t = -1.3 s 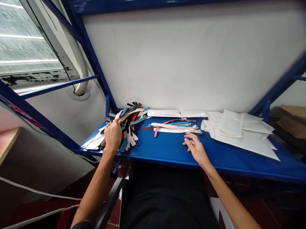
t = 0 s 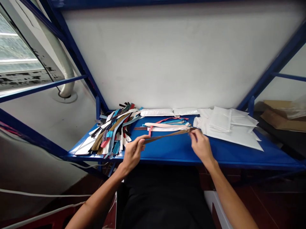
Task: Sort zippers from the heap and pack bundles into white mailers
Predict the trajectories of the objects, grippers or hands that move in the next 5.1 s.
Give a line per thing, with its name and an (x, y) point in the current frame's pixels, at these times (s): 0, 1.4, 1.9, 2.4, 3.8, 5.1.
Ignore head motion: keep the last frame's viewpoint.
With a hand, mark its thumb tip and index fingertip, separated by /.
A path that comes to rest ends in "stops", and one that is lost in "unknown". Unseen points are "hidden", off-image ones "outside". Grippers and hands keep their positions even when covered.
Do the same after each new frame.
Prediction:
brown zipper: (167, 134) (156, 137) (152, 141) (158, 152) (168, 135) hidden
left hand: (143, 140)/(149, 136) (181, 171)/(181, 156) (166, 140)/(170, 143) (167, 145)/(171, 146) (163, 127)/(163, 121) (162, 124)/(163, 117)
right hand: (189, 133)/(189, 137) (185, 145)/(187, 157) (169, 151)/(165, 148) (169, 151)/(168, 157) (171, 121)/(170, 118) (163, 127)/(163, 116)

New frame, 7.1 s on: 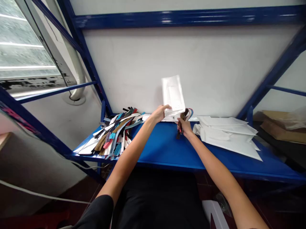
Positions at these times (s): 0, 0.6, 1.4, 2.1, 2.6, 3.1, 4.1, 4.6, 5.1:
bundle of multicolored zippers: (184, 120) (168, 129) (165, 129) (165, 129) (169, 133) (167, 132) (169, 133) (165, 131) (162, 128)
white padded mailer: (173, 95) (154, 105) (151, 107) (151, 104) (154, 101) (152, 99) (154, 106) (150, 106) (150, 105)
left hand: (173, 107)/(173, 107) (163, 114)/(165, 115) (153, 108)/(162, 114) (153, 109)/(162, 113) (169, 122)/(166, 117) (164, 121)/(164, 115) (167, 120)/(170, 118) (162, 115)/(162, 116) (163, 115)/(162, 117)
right hand: (177, 117)/(179, 122) (170, 129)/(166, 121) (163, 134)/(165, 135) (164, 133)/(168, 135) (159, 132)/(167, 135) (164, 121)/(161, 132) (161, 125)/(165, 130) (161, 127)/(162, 133) (163, 125)/(163, 125)

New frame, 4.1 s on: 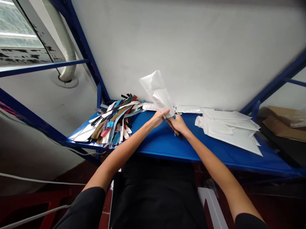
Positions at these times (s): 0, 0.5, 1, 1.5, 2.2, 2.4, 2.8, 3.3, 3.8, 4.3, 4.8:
bundle of multicolored zippers: (172, 124) (168, 122) (165, 118) (168, 117) hidden hidden hidden hidden hidden hidden hidden
white padded mailer: (158, 94) (154, 93) (153, 92) (156, 96) (158, 94) (156, 94) (153, 98) (155, 105) (174, 114) (168, 125) (168, 126)
left hand: (172, 110)/(174, 108) (166, 104)/(166, 105) (167, 104)/(166, 106) (171, 107)/(168, 107) (176, 107)/(176, 106) (173, 105)/(172, 104) (166, 105)/(164, 104) (173, 111)/(172, 109) (176, 113)/(173, 105) (176, 121)/(178, 112) (183, 120)/(183, 121)
right hand: (164, 115)/(168, 120) (164, 117)/(165, 124) (166, 115)/(166, 115) (168, 114)/(170, 112) (179, 109)/(171, 107) (176, 106)/(167, 105) (173, 111)/(174, 107) (172, 111)/(171, 113) (185, 108)/(190, 114) (180, 117)/(184, 118) (181, 114)/(180, 116)

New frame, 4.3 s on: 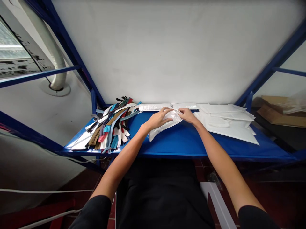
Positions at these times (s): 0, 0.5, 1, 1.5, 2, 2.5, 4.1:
white padded mailer: (165, 124) (166, 124) (166, 121) (167, 118) (164, 122) (167, 122) (187, 102)
left hand: (173, 119)/(174, 110) (179, 117)/(179, 118) (178, 119)/(177, 118) (177, 105)/(178, 99) (168, 102)/(167, 105) (165, 105)/(165, 101) (170, 120)/(173, 113)
right hand: (176, 114)/(180, 116) (176, 111)/(176, 114) (182, 105)/(185, 110) (176, 107)/(172, 102) (172, 108)/(170, 105) (178, 106)/(173, 105) (197, 102)/(197, 101)

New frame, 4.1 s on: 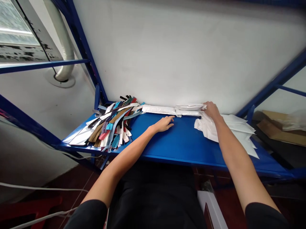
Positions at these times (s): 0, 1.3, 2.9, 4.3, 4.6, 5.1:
light blue zipper: hidden (144, 111) (157, 141) (156, 135) stops
left hand: (173, 124)/(176, 117) (147, 109)/(145, 111) (168, 142)/(169, 140) (122, 171)/(122, 168) (163, 135)/(166, 136) (177, 120)/(172, 122)
right hand: (200, 108)/(201, 108) (168, 121)/(166, 118) (175, 142)/(176, 143) (199, 172)/(197, 174) (186, 184)/(184, 178) (165, 131)/(164, 139)

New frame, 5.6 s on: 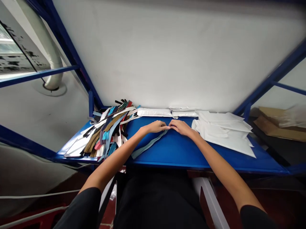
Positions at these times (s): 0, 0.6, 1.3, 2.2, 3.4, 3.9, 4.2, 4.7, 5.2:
light blue zipper: (151, 142) (180, 151) (173, 139) (171, 142) (163, 138) (166, 133) stops
white zipper: hidden hidden hidden hidden hidden hidden (131, 121) (167, 153) (170, 180)
left hand: (171, 127)/(166, 130) (161, 140)/(160, 139) (160, 146)/(161, 147) (161, 152)/(164, 141) (153, 138)/(159, 137) (136, 125)/(138, 120) (130, 124)/(134, 121) (166, 152)/(167, 145) (168, 149)/(164, 154)
right hand: (171, 127)/(170, 129) (162, 148)/(160, 154) (162, 148)/(166, 154) (160, 152)/(160, 157) (172, 143)/(173, 145) (184, 133)/(186, 133) (178, 137)/(177, 138) (171, 144)/(169, 147) (167, 154)/(167, 153)

